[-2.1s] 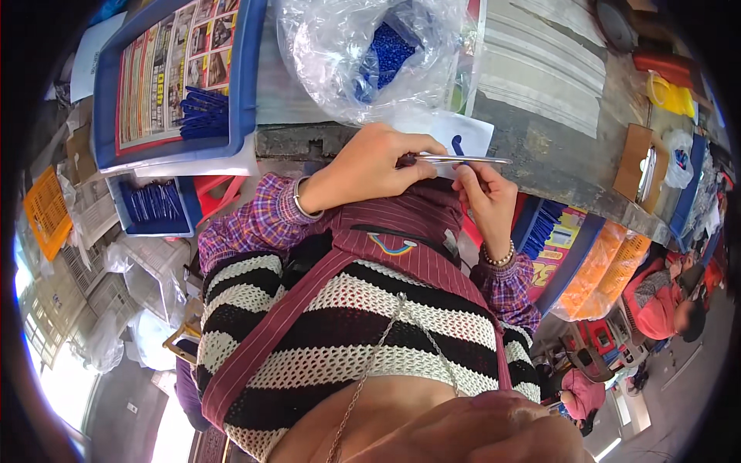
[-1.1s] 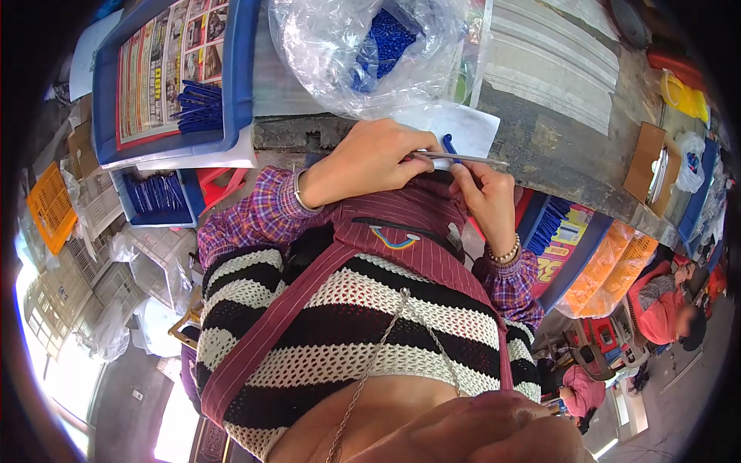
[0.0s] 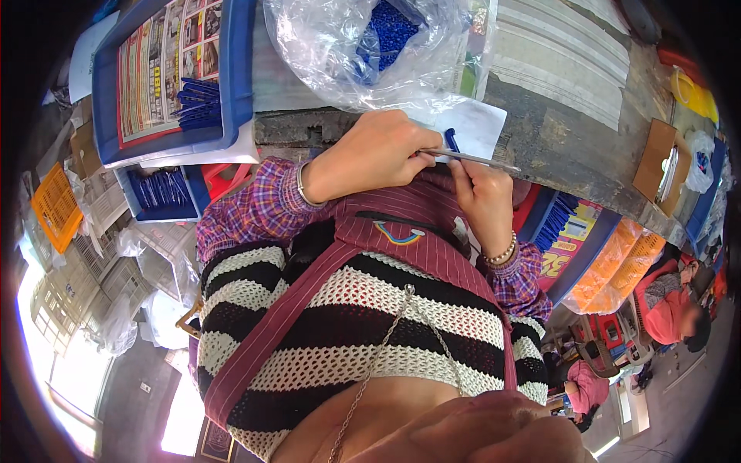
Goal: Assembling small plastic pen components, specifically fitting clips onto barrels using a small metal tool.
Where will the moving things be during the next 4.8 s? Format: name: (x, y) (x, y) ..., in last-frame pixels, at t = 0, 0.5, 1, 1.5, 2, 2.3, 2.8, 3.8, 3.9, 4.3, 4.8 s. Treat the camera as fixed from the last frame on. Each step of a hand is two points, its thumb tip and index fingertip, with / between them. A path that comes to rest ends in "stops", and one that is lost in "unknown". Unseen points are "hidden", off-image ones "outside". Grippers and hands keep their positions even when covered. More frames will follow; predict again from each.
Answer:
red-handled metal screwdriver: (456, 155) (456, 150) (451, 143) (441, 143) (458, 145) (460, 145) (465, 140) (466, 140) (465, 139) (482, 142) (477, 157)
blue plastic pen barrel with curved tip: (456, 152) (455, 153) (456, 152) (481, 148) (469, 154) (466, 153) (462, 154) stops
left hand: (428, 159)/(430, 152) (427, 160)/(433, 152) (432, 159)/(436, 149) (425, 161)/(435, 148) (439, 158)/(444, 147) (440, 157)/(445, 147) (441, 153)/(447, 145) (442, 153)/(442, 145) (439, 153)/(440, 146) (448, 146)/(450, 142) (441, 159)/(441, 155)
right hand: (454, 164)/(457, 170) (450, 164)/(456, 170) (456, 161)/(461, 165) (485, 159)/(490, 145) (478, 162)/(483, 154) (480, 165)/(478, 157) (478, 167)/(474, 158) stops

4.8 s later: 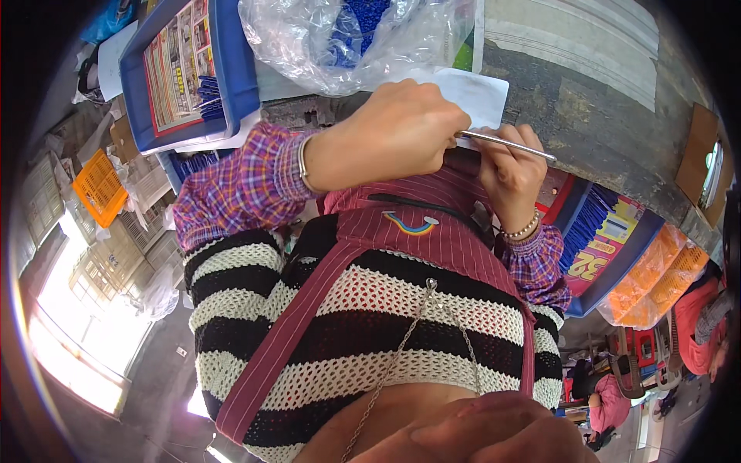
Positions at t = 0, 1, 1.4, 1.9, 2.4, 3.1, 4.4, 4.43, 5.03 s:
red-handled metal screwdriver: (482, 137) (472, 141) (466, 134) (462, 122) (425, 95) (425, 67) outside outside outside
blue plastic pen barrel with curved tip: (468, 135) (467, 133) (467, 129) (468, 133) (489, 127) (483, 117) (409, 27) (404, 23) (484, 99)
left hand: (440, 139)/(441, 134) (439, 148)/(444, 138) (444, 145)/(447, 133) (450, 135)/(454, 123) (428, 128)/(436, 112) (409, 106)/(436, 78) (351, 7)/outside (349, 6)/outside (394, 2)/outside
right hand: (487, 150)/(481, 138) (488, 148)/(481, 135) (488, 144)/(483, 134) (486, 143)/(481, 135) (498, 140)/(502, 129) (484, 124)/(488, 115) (403, 39)/(400, 20) (397, 31)/(392, 13) (467, 111)/(465, 94)

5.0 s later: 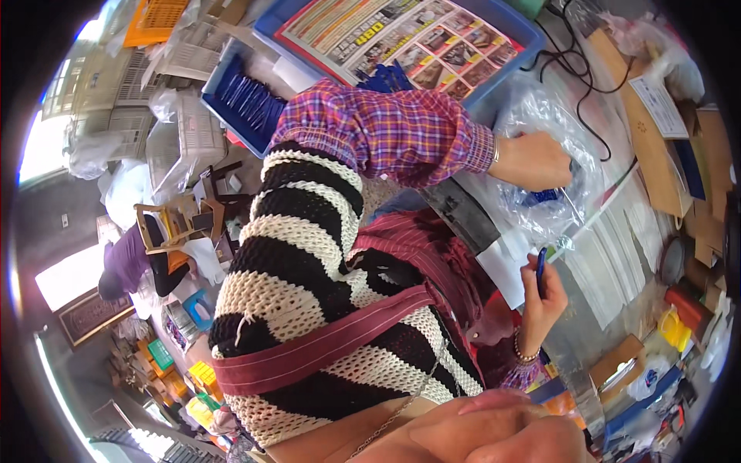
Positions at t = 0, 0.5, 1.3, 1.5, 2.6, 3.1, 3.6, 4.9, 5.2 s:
red-handled metal screwdriver: (566, 196) (572, 190) (582, 236) (568, 237) (527, 233) (510, 269) (500, 286) (489, 283) (503, 229)
blue plastic pen barrel with curved tip: (541, 272) (522, 279) (520, 285) (516, 286) (482, 283) (477, 281) (471, 291) hidden (483, 272)
left hand: (545, 180)/(545, 174) (549, 180)/(552, 179) (557, 263)/(567, 262) (544, 264)/(555, 263) (507, 259)/(510, 257) (494, 264)/(501, 264) (489, 263)/(495, 267) (500, 287)/(509, 289) (505, 266)/(515, 265)
right hand: (527, 271)/(531, 261) (509, 282)/(512, 271) (523, 288)/(513, 277) (515, 289)/(511, 277) (482, 291)/(477, 278) (480, 274)/(472, 268) stops

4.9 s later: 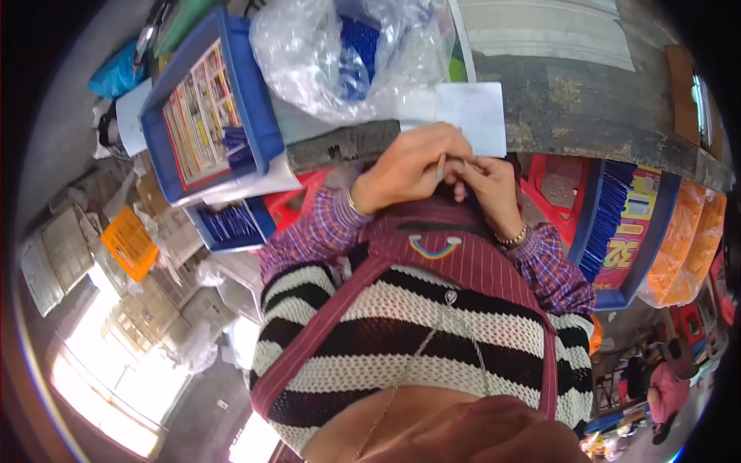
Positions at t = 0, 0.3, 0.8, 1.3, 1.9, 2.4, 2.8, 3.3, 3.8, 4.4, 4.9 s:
red-handled metal screwdriver: (441, 166) (382, 116) (362, 110) (380, 121) (411, 120) (267, 143) (260, 104) (256, 102) (149, 129) (429, 115) hidden
blue plastic pen barrel with curved tip: hidden (458, 150) (586, 268) hidden hidden hidden hidden hidden hidden hidden hidden
blue plastic pen barrel with curved tip: hidden hidden hidden hidden hidden hidden hidden hidden (216, 124) (434, 148) (467, 150)
left hand: (461, 156)/(467, 149) (432, 136)/(438, 125) (400, 136)/(407, 120) (419, 152)/(427, 139) (427, 164)/(433, 154) (287, 130)/(287, 122) (263, 129)/(260, 110) (253, 120)/(251, 105) (192, 122)/(187, 115) (418, 162)/(423, 148) (392, 61)/(394, 43)
right hand: (455, 158)/(446, 161) (454, 156)/(445, 158) (602, 248)/(597, 248) (575, 269)/(575, 269) (533, 173)/(539, 119) (484, 185)/(476, 147) (478, 189)/(472, 164) (463, 168)/(457, 169) (465, 179)/(464, 183) (459, 172)/(448, 174) (471, 147)/(449, 149)

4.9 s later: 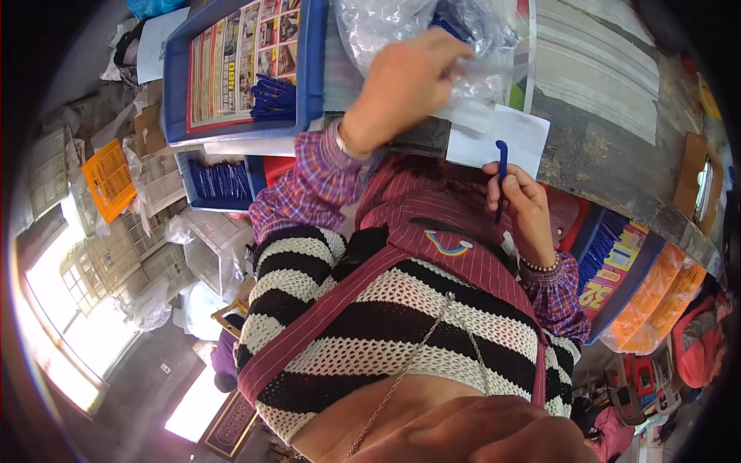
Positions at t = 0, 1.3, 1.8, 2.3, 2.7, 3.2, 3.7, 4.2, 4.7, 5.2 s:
red-handled metal screwdriver: hidden (442, 25) (437, 29) (489, 112) (489, 104) (465, 93) (460, 90) (510, 150) (508, 161) (506, 158)
left hand: (465, 77)/(474, 62) (447, 40)/(453, 29) (463, 70)/(468, 58) (492, 148)/(497, 140) (491, 150)/(497, 141) (481, 135)/(483, 125) (484, 131)/(490, 120) (487, 156)/(495, 153) stops
right hand: (506, 175)/(484, 171) (497, 188)/(486, 176) (496, 183)/(484, 175) (495, 182)/(483, 175) (495, 181)/(482, 174) stops

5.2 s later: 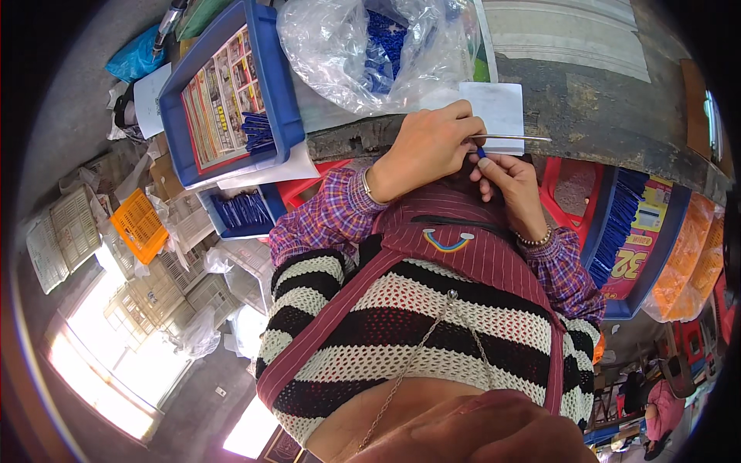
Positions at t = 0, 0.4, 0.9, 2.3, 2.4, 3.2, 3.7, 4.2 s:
red-handled metal screwdriver: (492, 137) (492, 137) (421, 82) (420, 110) (437, 116) (458, 146) (494, 167) hidden
blue plastic pen barrel with curved tip: (482, 156) (482, 156) (482, 154) (591, 186) (638, 234) hidden hidden hidden
left hand: (469, 145)/(475, 138) (469, 145)/(476, 137) (464, 120)/(473, 112) (456, 147)/(459, 133) (467, 157)/(472, 142) (476, 177)/(487, 173) (467, 161)/(492, 153) (491, 156)/(514, 107)
right hand: (483, 161)/(471, 159) (483, 161)/(471, 160) (482, 160)/(471, 159) (585, 206)/(577, 198) (630, 234)/(626, 225) (583, 290)/(589, 293) (609, 232)/(609, 224) (453, 175)/(459, 154)

